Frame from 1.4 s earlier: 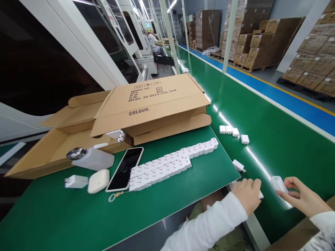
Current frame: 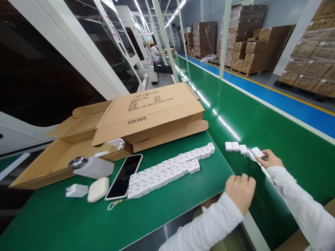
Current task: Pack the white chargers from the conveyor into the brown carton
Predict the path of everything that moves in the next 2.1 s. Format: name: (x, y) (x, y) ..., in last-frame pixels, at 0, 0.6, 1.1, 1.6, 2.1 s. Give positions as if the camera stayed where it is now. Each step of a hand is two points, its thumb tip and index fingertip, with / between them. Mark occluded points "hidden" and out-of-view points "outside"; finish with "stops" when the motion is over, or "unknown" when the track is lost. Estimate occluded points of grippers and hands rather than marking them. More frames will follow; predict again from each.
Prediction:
white charger: (257, 153) (201, 154) hidden hidden hidden
white charger: (229, 146) (229, 146) (229, 146) (251, 165) (222, 163)
white charger: (236, 146) (236, 146) (241, 157) (262, 170) (229, 159)
left hand: (247, 184)/(248, 182) (204, 173)/(207, 170) (200, 175)/(206, 173) (245, 169)/(246, 160) (225, 166)/(220, 159)
right hand: (254, 156)/(259, 154) (207, 168)/(207, 156) (239, 165)/(238, 156) (260, 173)/(263, 166) (232, 166)/(227, 158)

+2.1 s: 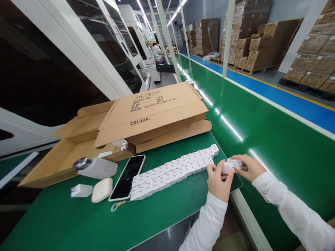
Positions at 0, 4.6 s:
left hand: (230, 170)/(225, 162) outside

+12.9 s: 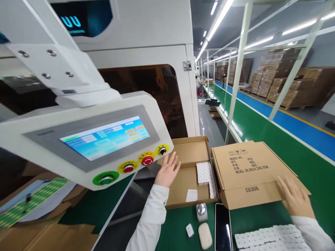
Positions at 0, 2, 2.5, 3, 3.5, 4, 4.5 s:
stack of white chargers: hidden hidden (326, 245) outside (323, 236) outside outside
flat printed brown carton: (254, 173) (241, 184) stops
left hand: (171, 163)/(168, 152) outside (323, 248)/(309, 230) (322, 250)/(315, 234) (319, 238)/(315, 232) outside outside

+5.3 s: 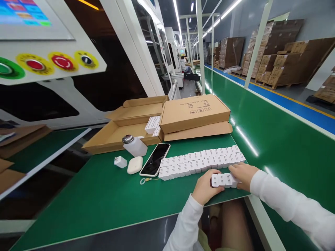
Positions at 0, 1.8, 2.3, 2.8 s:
right hand: (241, 184)/(231, 174) outside unknown

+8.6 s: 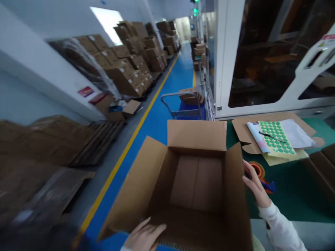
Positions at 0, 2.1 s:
large open cardboard box: (188, 192) (208, 168)
sheet of green stickers: (276, 137) (281, 129)
right hand: (244, 178)/(242, 163) (275, 145)/(272, 142)

